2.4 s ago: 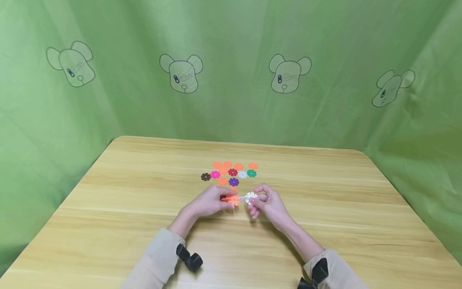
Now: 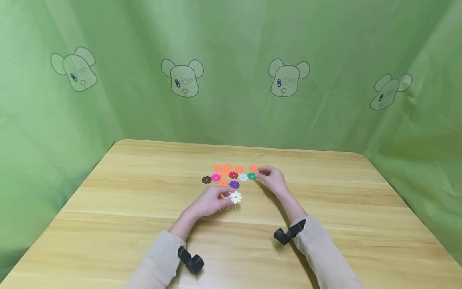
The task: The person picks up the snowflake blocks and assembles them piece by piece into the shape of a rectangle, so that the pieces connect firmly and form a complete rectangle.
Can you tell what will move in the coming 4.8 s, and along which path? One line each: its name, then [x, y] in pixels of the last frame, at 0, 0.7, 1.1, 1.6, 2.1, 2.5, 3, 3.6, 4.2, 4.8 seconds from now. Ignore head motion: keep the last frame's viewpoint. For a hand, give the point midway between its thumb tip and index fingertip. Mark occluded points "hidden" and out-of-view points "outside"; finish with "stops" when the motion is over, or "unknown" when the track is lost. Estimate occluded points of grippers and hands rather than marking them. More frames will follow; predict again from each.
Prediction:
white snowflake block: [236, 197] [234, 195] [231, 190] stops
green snowflake block: [252, 176] [252, 176] [253, 179] [247, 187] [241, 188] [239, 187] stops
left hand: [246, 196] [244, 194] [243, 188] [243, 187] [241, 185] [242, 185] stops
right hand: [268, 172] [263, 176] [264, 178] [258, 186] [254, 188] [253, 187] [251, 189] stops

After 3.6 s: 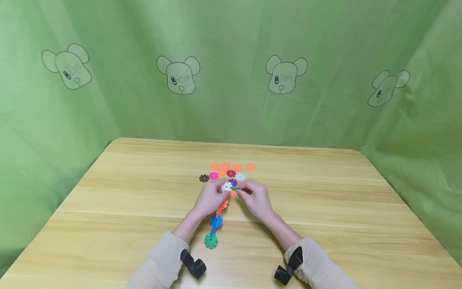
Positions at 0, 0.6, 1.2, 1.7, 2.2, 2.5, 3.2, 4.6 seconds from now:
white snowflake block: [240, 177] [240, 177] [240, 177] [240, 177] [240, 177] [240, 177] [245, 176] [240, 187]
right hand: [247, 190] [247, 190] [247, 190] [249, 188] [260, 174] [256, 174] [255, 176] [252, 184]

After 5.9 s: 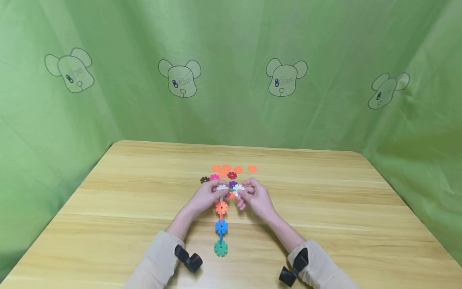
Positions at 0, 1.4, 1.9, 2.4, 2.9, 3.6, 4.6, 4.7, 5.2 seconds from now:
green snowflake block: [231, 190] [224, 193] stops
orange snowflake block: [252, 169] [252, 169] [252, 169] [253, 169] [255, 170] [252, 185] [242, 191] stops
right hand: [250, 188] [260, 182] [269, 165] [264, 167] [265, 169] [264, 184] [255, 191] [254, 191] [253, 194]

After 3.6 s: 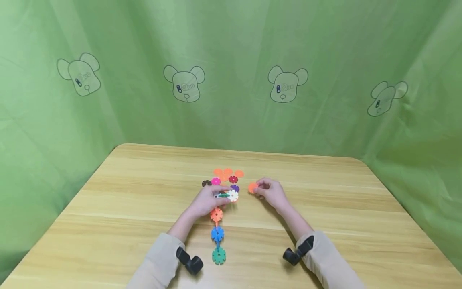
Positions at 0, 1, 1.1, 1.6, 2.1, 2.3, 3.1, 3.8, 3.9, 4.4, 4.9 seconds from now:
multicolored snowflake block chain: [217, 214] [217, 215] [217, 215] [215, 216] [215, 216] [215, 216] [215, 217] [211, 215] [210, 213] [205, 212] [203, 210]
white snowflake block: [217, 196] [217, 196] [217, 196] hidden hidden hidden hidden [212, 196] [211, 194] [206, 193] [203, 192]
green snowflake block: [224, 196] [223, 196] [223, 195] [223, 197] [223, 197] [224, 197] [224, 198] [220, 196] [219, 194] [213, 193] [210, 192]
white snowflake block: [232, 196] [232, 195] [233, 196] [232, 197] [233, 198] [233, 198] [234, 199] [229, 196] [226, 195] [222, 193] [219, 192]
orange snowflake block: [253, 188] [244, 193] [244, 194] [243, 195] [243, 196] [243, 197] [243, 197] [237, 195] [235, 194] [231, 192] [228, 191]
left hand: [243, 194] [243, 194] [243, 194] [243, 197] [243, 198] [243, 198] [244, 198] [239, 195] [238, 194] [233, 193] [230, 191]
right hand: [265, 187] [256, 194] [255, 194] [254, 197] [255, 198] [254, 199] [253, 199] [253, 196] [254, 194] [249, 187] [246, 187]

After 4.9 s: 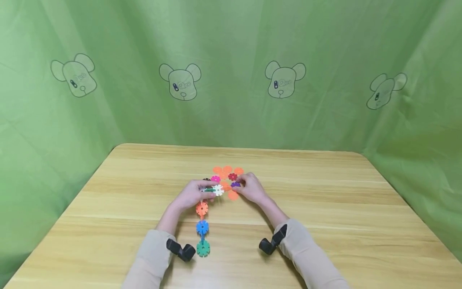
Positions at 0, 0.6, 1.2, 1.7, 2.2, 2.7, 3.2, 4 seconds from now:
multicolored snowflake block chain: [202, 209] [202, 209] [203, 209] [203, 209] [204, 210] [204, 212] [204, 211] [208, 227]
white snowflake block: [202, 190] hidden hidden hidden hidden hidden hidden [203, 212]
green snowflake block: [209, 190] [210, 190] [212, 191] [212, 191] [213, 191] [213, 192] [214, 192] [210, 209]
white snowflake block: [218, 190] [219, 191] [220, 191] [220, 191] [221, 191] [222, 192] [222, 193] [218, 206]
orange snowflake block: [227, 189] [228, 188] [228, 189] [229, 189] [229, 189] [230, 191] [231, 191] [224, 198]
purple snowflake block: [235, 185] [243, 188] [240, 189] [239, 188] [238, 188] [239, 189] [238, 188] [231, 193]
left hand: [229, 189] [229, 189] [230, 190] [230, 189] [231, 190] [232, 192] [233, 192] [239, 193]

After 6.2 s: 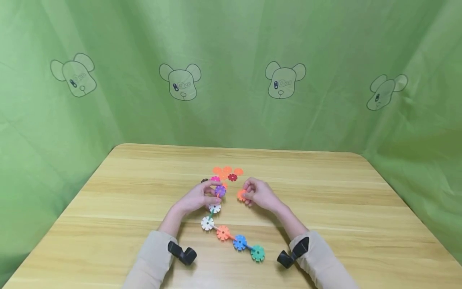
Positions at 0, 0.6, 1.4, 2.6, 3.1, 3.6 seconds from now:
multicolored snowflake block chain: [220, 230] [228, 227] stops
white snowflake block: [207, 223] [215, 223] [218, 224] [218, 227] stops
orange snowflake block: [243, 195] [236, 190] [233, 189] [230, 191] [227, 192] [225, 192]
right hand: [254, 193] [247, 188] [244, 190] [243, 193] [248, 188] [252, 173]

